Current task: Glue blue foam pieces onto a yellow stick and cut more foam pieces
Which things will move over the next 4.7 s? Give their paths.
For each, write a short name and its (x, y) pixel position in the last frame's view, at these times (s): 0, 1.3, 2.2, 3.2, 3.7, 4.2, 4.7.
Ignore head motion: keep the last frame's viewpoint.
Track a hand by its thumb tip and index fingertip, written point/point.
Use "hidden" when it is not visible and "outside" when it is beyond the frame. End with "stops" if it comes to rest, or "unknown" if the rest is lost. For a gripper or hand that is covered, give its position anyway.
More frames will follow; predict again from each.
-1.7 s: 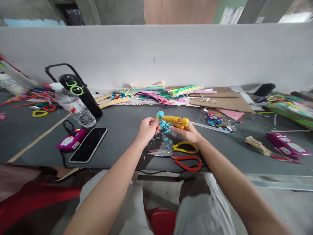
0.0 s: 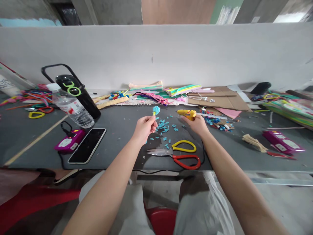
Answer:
yellow stick with blue foam head: (156, 112) (159, 113) (158, 115) (159, 116) (159, 116) (160, 119) (159, 121)
left hand: (157, 116)/(155, 124) (161, 117)/(159, 124) (159, 119)/(159, 124) (161, 120)/(159, 126) (162, 121)/(160, 127) (160, 123)/(157, 129) (159, 121)/(156, 128)
right hand: (181, 118)/(187, 122) (161, 121)/(162, 123) (162, 119)/(162, 119) (163, 117)/(164, 119) (163, 117)/(166, 119) (162, 121)/(161, 114) (161, 124)/(159, 117)

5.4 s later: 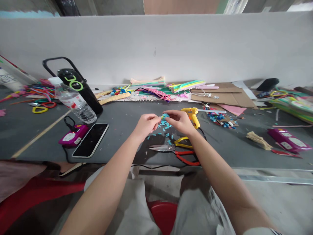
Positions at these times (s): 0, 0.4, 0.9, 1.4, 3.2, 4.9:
yellow hot glue gun: (193, 114) (193, 114) (193, 114) (193, 114) hidden (177, 120)
yellow stick with blue foam head: (163, 117) (163, 117) (164, 117) (162, 115) (156, 117) (156, 117)
left hand: (162, 118)/(159, 125) (162, 118)/(159, 125) (162, 118)/(159, 125) (160, 118)/(158, 124) (155, 119)/(154, 125) (155, 118)/(154, 125)

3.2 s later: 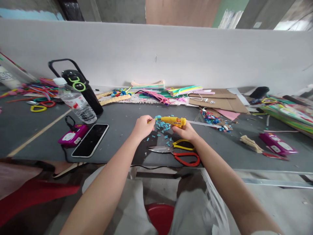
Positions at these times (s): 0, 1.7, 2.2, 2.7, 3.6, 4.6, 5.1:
yellow hot glue gun: hidden (176, 122) (176, 122) (182, 120) (191, 117) stops
left hand: (155, 121)/(154, 126) (155, 120)/(154, 127) (155, 120)/(154, 126) (155, 119)/(154, 126) (152, 116)/(151, 122) (150, 115)/(150, 121) (158, 114)/(158, 121)

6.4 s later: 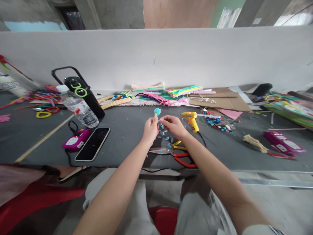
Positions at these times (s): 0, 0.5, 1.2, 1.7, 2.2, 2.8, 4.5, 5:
yellow stick with blue foam head: (156, 113) (159, 112) (159, 113) (161, 115) (162, 115) (161, 115) (155, 120) (155, 120)
small blue foam piece: (159, 120) (160, 119) (164, 114) (164, 115) (164, 115) hidden hidden hidden
right hand: (160, 120)/(160, 123) (160, 120)/(161, 123) (165, 115)/(165, 118) (164, 115)/(165, 117) (165, 115)/(166, 118) (168, 114)/(167, 112) (161, 123)/(162, 122) (183, 135)/(196, 138)

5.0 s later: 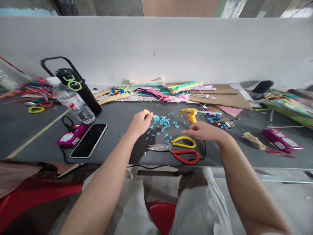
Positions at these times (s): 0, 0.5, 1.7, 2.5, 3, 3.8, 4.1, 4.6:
yellow hot glue gun: (191, 114) (185, 109) (176, 119) (177, 118) (189, 113) stops
yellow stick with blue foam head: (153, 116) (154, 116) (153, 118) (153, 119) (149, 117) (146, 114) (145, 114) (145, 117)
left hand: (153, 114)/(150, 121) (153, 116)/(152, 121) (153, 116)/(150, 123) (152, 116)/(150, 123) (148, 115)/(147, 120) (146, 113)/(144, 114) stops
right hand: (182, 132)/(195, 136) (179, 115)/(181, 118) (171, 126)/(173, 127) (172, 125)/(173, 125) (183, 117)/(189, 120) (161, 128)/(164, 128) (156, 127)/(155, 127) (151, 132)/(151, 133)

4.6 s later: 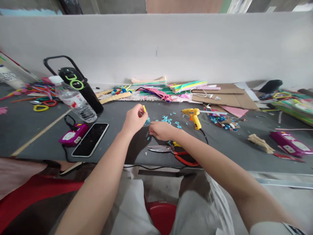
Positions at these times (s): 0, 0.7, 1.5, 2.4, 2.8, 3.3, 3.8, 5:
yellow stick with blue foam head: (146, 117) (156, 121) (156, 124) (153, 117) stops
left hand: (147, 114)/(145, 114) (158, 118)/(156, 121) (160, 118)/(155, 123) (156, 113)/(153, 116) stops
right hand: (152, 133)/(152, 133) (161, 116)/(162, 116) (160, 118)/(161, 121) (161, 120)/(162, 121) (161, 120)/(162, 122) (160, 120)/(162, 122) (160, 121)/(162, 123) (160, 121)/(159, 119)

